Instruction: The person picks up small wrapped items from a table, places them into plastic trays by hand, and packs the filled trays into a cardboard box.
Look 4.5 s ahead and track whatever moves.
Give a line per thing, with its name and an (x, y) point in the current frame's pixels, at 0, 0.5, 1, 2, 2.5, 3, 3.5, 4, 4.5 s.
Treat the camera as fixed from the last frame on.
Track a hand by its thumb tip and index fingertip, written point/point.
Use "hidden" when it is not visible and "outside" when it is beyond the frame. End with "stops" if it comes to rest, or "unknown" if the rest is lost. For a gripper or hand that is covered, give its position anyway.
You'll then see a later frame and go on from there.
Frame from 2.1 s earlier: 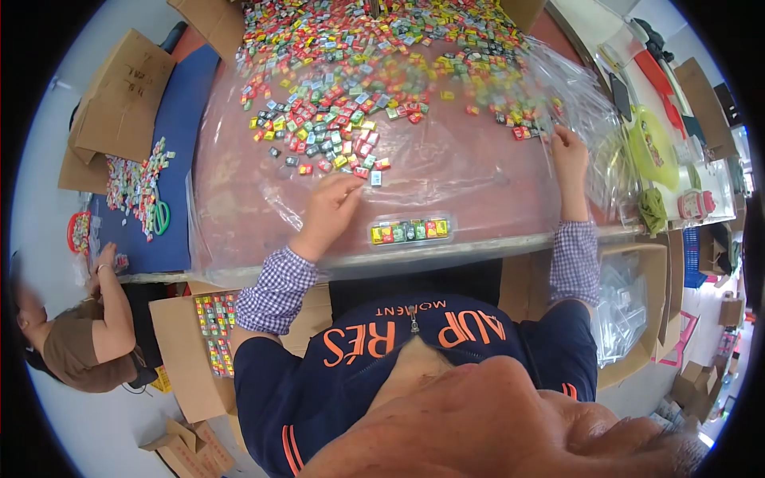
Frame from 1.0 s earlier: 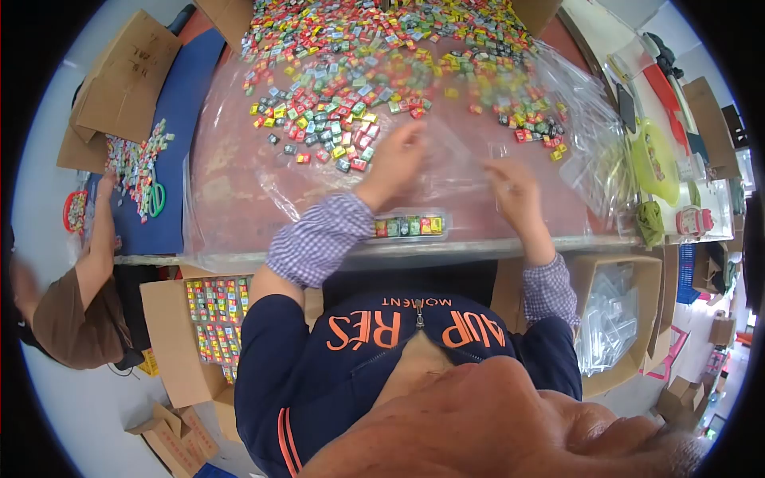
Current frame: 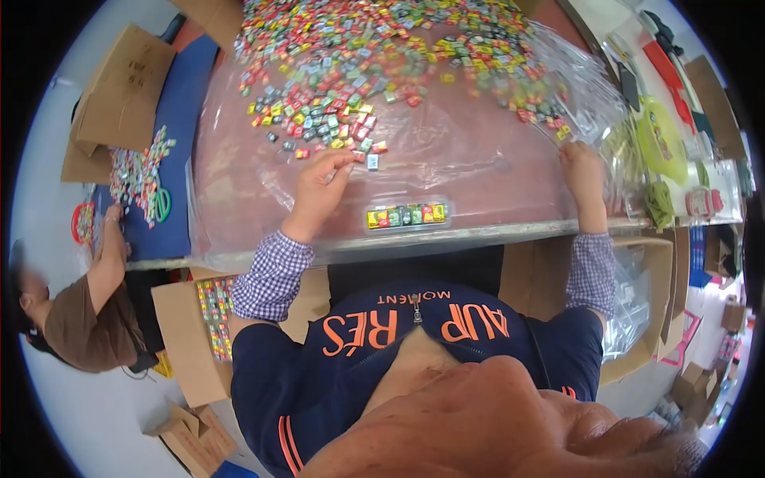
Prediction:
red wrapped item: hidden hidden hidden hidden (420, 128) hidden hidden hidden (440, 163)
left hand: (348, 169)/(351, 160) (351, 176)/(352, 167) (349, 187)/(350, 177) (377, 136)/(382, 132) (358, 129)/(357, 124) (388, 183)/(394, 174) (357, 140)/(369, 120) (392, 178)/(391, 173) (384, 121)/(384, 115)
right hand: (563, 153)/(565, 147) (504, 140)/(498, 131) (421, 143)/(417, 134) (408, 133)/(408, 124) (421, 134)/(424, 128) (427, 170)/(424, 162) (396, 145)/(387, 135) (426, 168)/(422, 161) (413, 106)/(418, 99)

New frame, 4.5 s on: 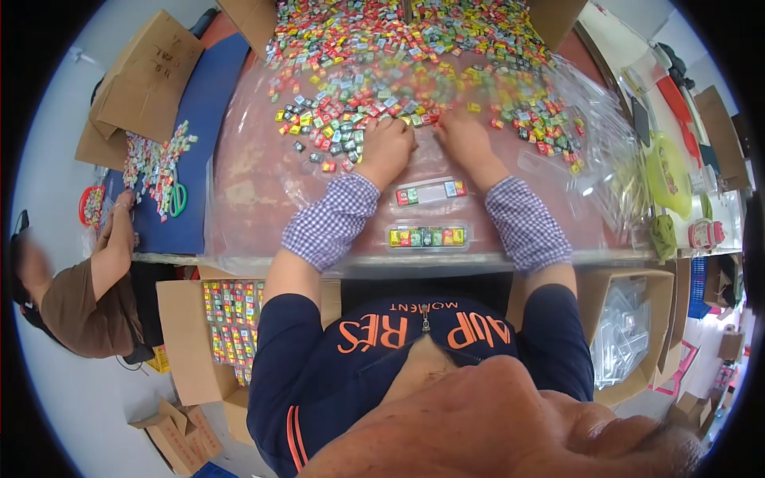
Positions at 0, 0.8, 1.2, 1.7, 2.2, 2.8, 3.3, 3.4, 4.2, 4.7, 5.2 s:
clear plastic tray: (430, 192) (434, 193) (437, 178) (427, 188) (425, 212) (425, 235) stops
red wrapped item: hidden hidden hidden hidden hidden hidden (485, 152) (484, 151) (467, 170) (457, 182) (457, 182)
left hand: (411, 143)/(411, 137) (414, 208)/(432, 198) (419, 197)/(434, 181) (424, 198)/(429, 162) (415, 229)/(427, 192) (388, 150)/(390, 124) (452, 142)/(462, 132) (462, 144)/(472, 138) (404, 199)/(418, 189) (402, 138)/(410, 123) (409, 202)/(421, 190)
right hand: (438, 131)/(444, 125) (461, 187)/(455, 176) (464, 117)/(464, 110) (441, 204)/(426, 174) (531, 176)/(531, 166) (463, 133)/(457, 118) (496, 144)/(492, 134) (489, 153)/(487, 145) (453, 182)/(455, 173) (425, 138)/(417, 129) (448, 192)/(448, 186)

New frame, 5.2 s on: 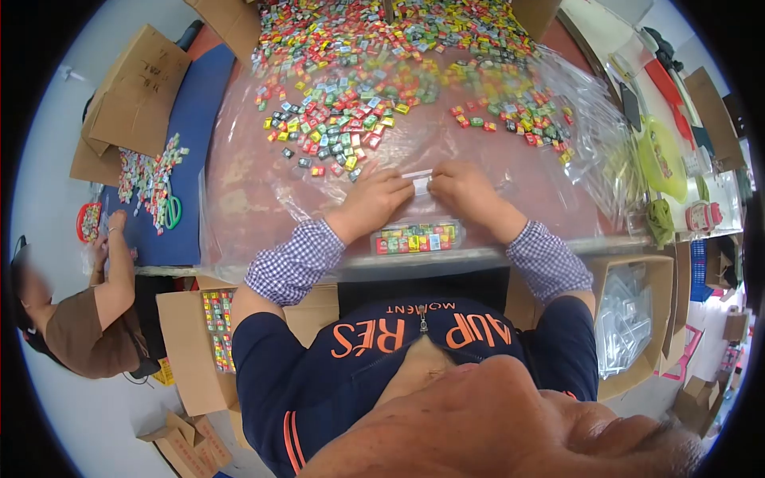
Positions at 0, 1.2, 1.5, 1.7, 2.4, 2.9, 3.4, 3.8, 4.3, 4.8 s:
clear plastic tray of wrapped items: (416, 243) (416, 243) (416, 243) (416, 243) (416, 243) (416, 243) (416, 243) (414, 244) (411, 221) (243, 298)
clear plastic tray: (416, 234) (416, 234) (416, 234) (416, 234) (416, 234) (416, 234) (416, 234) (414, 237) (415, 212) (246, 290)
clear plastic tray: (421, 185) (421, 185) (421, 185) (421, 185) (420, 182) (426, 169) (419, 165) (414, 228) (420, 203) (250, 278)
left hand: (400, 202)/(411, 189) (424, 129)/(429, 127) (428, 114)/(433, 108) (430, 116)/(431, 111) (411, 197)/(416, 181) (414, 187)/(418, 168) (410, 182)/(415, 154) (398, 250)/(405, 217) (406, 242)/(409, 198) (251, 312)/(236, 302)
right hand: (438, 190)/(437, 184) (466, 147)/(465, 139) (463, 145)/(462, 137) (464, 145)/(464, 137) (435, 193)/(429, 180) (453, 143)/(451, 132) (430, 179)/(421, 155) (432, 245)/(416, 217) (439, 214)/(414, 192) (385, 239)/(368, 218)

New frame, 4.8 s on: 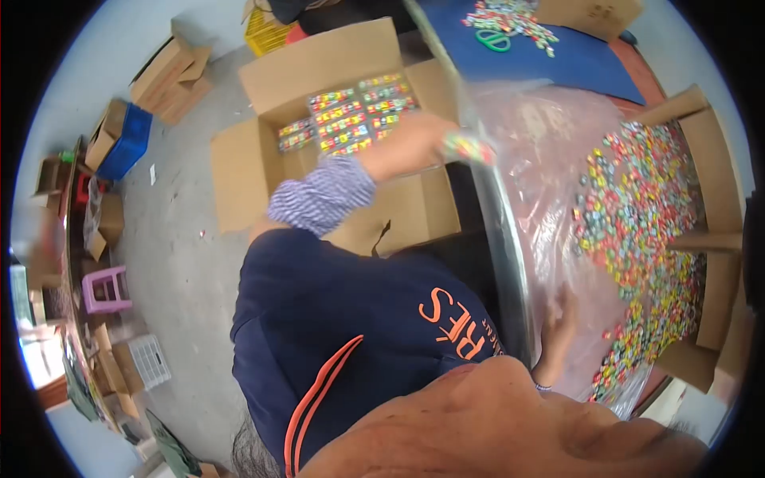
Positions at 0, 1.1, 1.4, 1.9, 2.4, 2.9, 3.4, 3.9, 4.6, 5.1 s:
red and yellow wrapped item: hidden hidden hidden hidden (594, 356) (591, 363) (578, 347) (562, 328) stops
red wrapped item: hidden hidden hidden hidden (585, 372) (583, 370) (574, 368) (564, 367) stops
green wrapped item: hidden hidden hidden hidden (611, 349) (611, 349) (611, 349) hidden hidden (566, 361)
left hand: (439, 154)/(451, 136) (295, 154)/(286, 148) (324, 126)/(305, 110) (524, 147)/(536, 117) (594, 289)/(608, 294) (589, 356)/(594, 358) (561, 352)/(565, 354) (607, 326)/(616, 330) (561, 343)/(567, 346) (556, 339)/(566, 340)
right hand: (546, 301)/(564, 283) (549, 264)/(550, 266) (580, 197)/(595, 183) (584, 349)/(597, 342) (565, 396)/(570, 392) (583, 372)/(590, 371) (565, 371)/(572, 369) (601, 352)/(607, 348) (566, 370)/(572, 366) (565, 373)/(571, 370)

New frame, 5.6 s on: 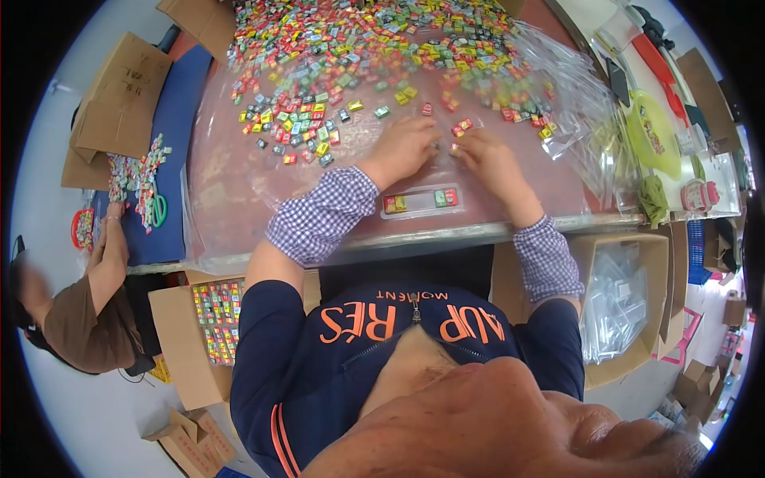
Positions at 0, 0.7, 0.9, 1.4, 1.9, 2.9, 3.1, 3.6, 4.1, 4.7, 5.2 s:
clear plastic tray: (421, 201) (421, 201) (421, 201) (421, 201) (421, 201) (399, 192) (401, 196) (385, 213) stops
red and yellow wrapped item: (455, 149) (443, 160) (443, 160) (443, 160) hidden hidden hidden hidden hidden hidden hidden
red wrapped item: (451, 196) (451, 196) (451, 196) (451, 196) (451, 196) hidden hidden (415, 210) stops
green wrapped item: (440, 198) (440, 198) (440, 198) (440, 198) (440, 198) hidden hidden (404, 210) stops
yellow wrapped item: (400, 203) (400, 203) (400, 203) (400, 203) (400, 203) hidden hidden (362, 215) stops
left hand: (429, 148)/(437, 137) (419, 153)/(426, 137) (417, 152)/(424, 136) (417, 151)/(422, 137) (434, 178)/(441, 166) (391, 209)/(397, 184) (388, 211)/(395, 186) (350, 220)/(357, 198) (337, 182)/(337, 160) (381, 167)/(391, 162) (405, 140)/(402, 136)
right hand: (463, 150)/(462, 141) (468, 144)/(467, 133) (471, 145)/(469, 135) (474, 146)/(473, 138) (466, 157)/(466, 148) (417, 201)/(409, 187) (418, 208)/(414, 196) (511, 156)/(510, 145) (511, 104)/(519, 99) (457, 129)/(454, 119) (454, 151)/(450, 142)

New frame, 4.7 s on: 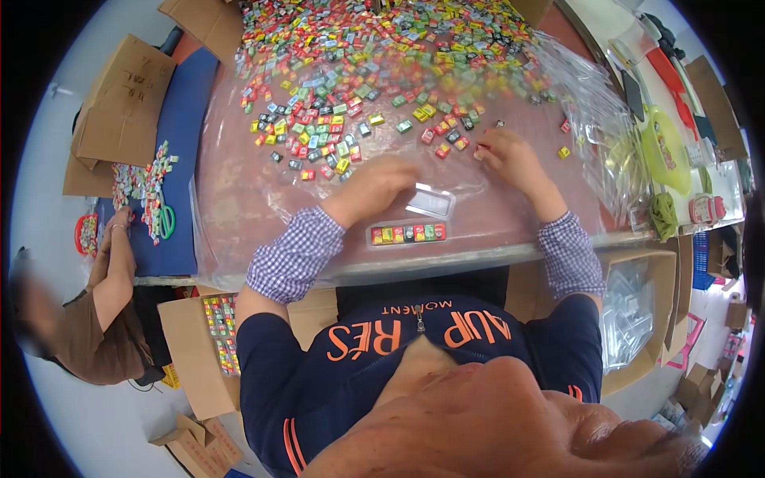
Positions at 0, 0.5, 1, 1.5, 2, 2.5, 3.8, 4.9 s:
clear plastic tray: (424, 200) (424, 200) (410, 198) (420, 190) (427, 191) (427, 191) (422, 194) (410, 177)
left hand: (407, 187)/(416, 181) (429, 158)/(426, 153) (387, 200)/(397, 194) (393, 206)/(402, 197) (441, 147)/(450, 138) (442, 155)/(450, 145) (402, 209)/(416, 197) (414, 189)/(411, 169)
right hand: (482, 149)/(479, 138) (478, 170)/(475, 161) (442, 198)/(434, 191) (451, 189)/(451, 182) (471, 134)/(467, 129) (478, 154)/(475, 144) (445, 196)/(432, 185) (434, 189)/(425, 170)

